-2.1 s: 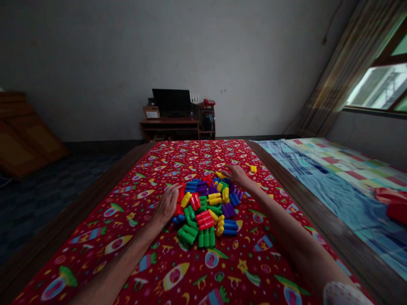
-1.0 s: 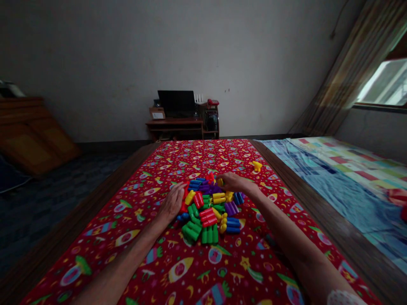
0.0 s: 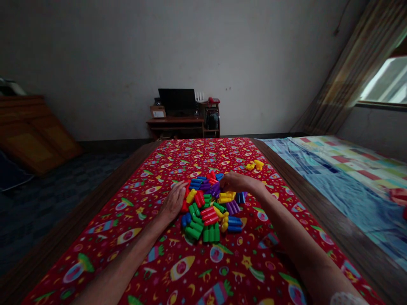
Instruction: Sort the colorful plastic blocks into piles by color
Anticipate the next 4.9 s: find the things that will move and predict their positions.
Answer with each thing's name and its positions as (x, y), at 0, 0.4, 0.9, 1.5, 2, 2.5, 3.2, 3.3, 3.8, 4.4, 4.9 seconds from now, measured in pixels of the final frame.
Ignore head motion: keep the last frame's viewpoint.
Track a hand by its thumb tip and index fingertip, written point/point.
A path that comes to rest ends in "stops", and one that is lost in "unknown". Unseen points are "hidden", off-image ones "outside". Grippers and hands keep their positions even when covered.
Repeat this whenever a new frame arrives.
yellow three-peg block: (225, 197) (225, 197) (225, 197) (225, 197) (223, 194) (252, 167) hidden hidden hidden hidden hidden
yellow plastic block: (233, 195) (233, 195) (233, 195) (257, 165) (263, 174) hidden hidden hidden hidden hidden hidden
yellow plastic block: hidden hidden hidden hidden (230, 198) (230, 198) (234, 193) (235, 193) (231, 182) (252, 168) hidden
green three-peg block: hidden hidden hidden hidden hidden (221, 206) (222, 205) (225, 193) (222, 182) (194, 189) (189, 194)
left hand: (183, 189)/(188, 184) (183, 189)/(188, 184) (183, 189)/(188, 184) (184, 189)/(189, 184) (183, 190)/(188, 184) (183, 189)/(188, 184) (184, 189)/(188, 184) (183, 189)/(188, 184) (187, 187)/(191, 180) (194, 190)/(193, 185) (185, 189)/(190, 183)
right hand: (227, 190)/(223, 192) (233, 189)/(226, 189) (234, 191)/(230, 189) (257, 163)/(256, 160) (223, 196)/(221, 193) (252, 168)/(250, 166) (231, 199)/(229, 198) (235, 190)/(234, 190) (229, 181)/(229, 184) (252, 165)/(251, 165) (226, 227)/(219, 218)

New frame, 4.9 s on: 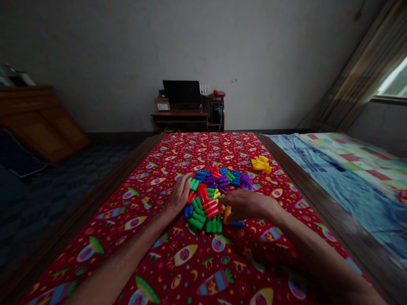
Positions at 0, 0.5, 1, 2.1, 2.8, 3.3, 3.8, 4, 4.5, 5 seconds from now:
yellow plastic block: (226, 213) (261, 160) (271, 168) hidden hidden hidden hidden hidden hidden hidden
yellow plastic block: (220, 205) (220, 205) (220, 205) (273, 164) hidden hidden hidden hidden hidden hidden
yellow plastic block: (217, 194) (217, 194) (217, 194) (217, 194) (213, 194) (264, 162) hidden hidden hidden hidden
yellow plastic block: hidden hidden hidden hidden hidden hidden (191, 184) (189, 189) (205, 183) (224, 206)
green three-peg block: (193, 184) (193, 184) (193, 184) (193, 184) (193, 184) (193, 184) (194, 192) (197, 193) hidden hidden
left hand: (189, 181)/(193, 176) (188, 182)/(192, 176) (188, 182)/(192, 176) (188, 182)/(192, 176) (184, 179)/(190, 176) (188, 183)/(188, 182) (189, 184)/(187, 183) (191, 186)/(188, 185) (200, 185)/(194, 184) (200, 187)/(203, 185)
right hand: (228, 220)/(221, 211) (257, 160)/(256, 158) (227, 183)/(224, 185) (275, 161)/(271, 160) (213, 199)/(212, 196) (263, 164)/(262, 162) (242, 167)/(240, 169) (217, 186)/(217, 190) (209, 191)/(204, 179) (224, 187)/(220, 185)

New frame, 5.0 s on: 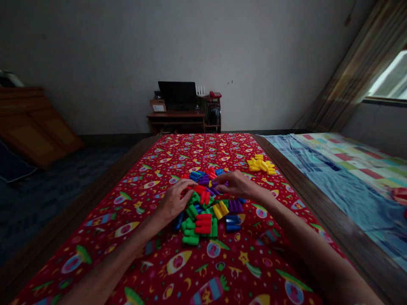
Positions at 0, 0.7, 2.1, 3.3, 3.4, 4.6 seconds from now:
yellow plastic block: (220, 209) (263, 156) hidden hidden hidden hidden
red three-peg block: (203, 224) (203, 224) (203, 224) (203, 224) (203, 224) (201, 233)
left hand: (195, 190)/(198, 188) (193, 194)/(196, 192) (186, 189)/(194, 186) (183, 187)/(191, 184) (183, 187)/(190, 185) (171, 180)/(176, 174)
right hand: (220, 190)/(216, 187) (262, 153)/(261, 152) (218, 192)/(213, 189) (266, 157)/(262, 157) (265, 156)/(262, 156) (203, 162)/(201, 167)

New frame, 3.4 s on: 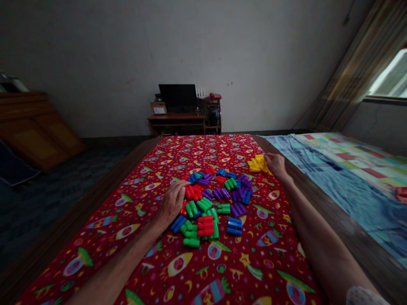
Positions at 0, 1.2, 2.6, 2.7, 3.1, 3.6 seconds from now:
red three-peg block: (205, 226) (205, 232) (202, 243) stops
purple plastic block: hidden hidden (216, 183) (216, 183) (231, 165) (231, 163)
left hand: (184, 188)/(191, 186) (172, 182)/(177, 176) (166, 180)/(175, 176) stops
right hand: (266, 156)/(262, 157) (203, 163)/(202, 168) (217, 187)/(212, 183) (220, 189)/(215, 190) (232, 164)/(232, 159) (207, 181)/(204, 180)

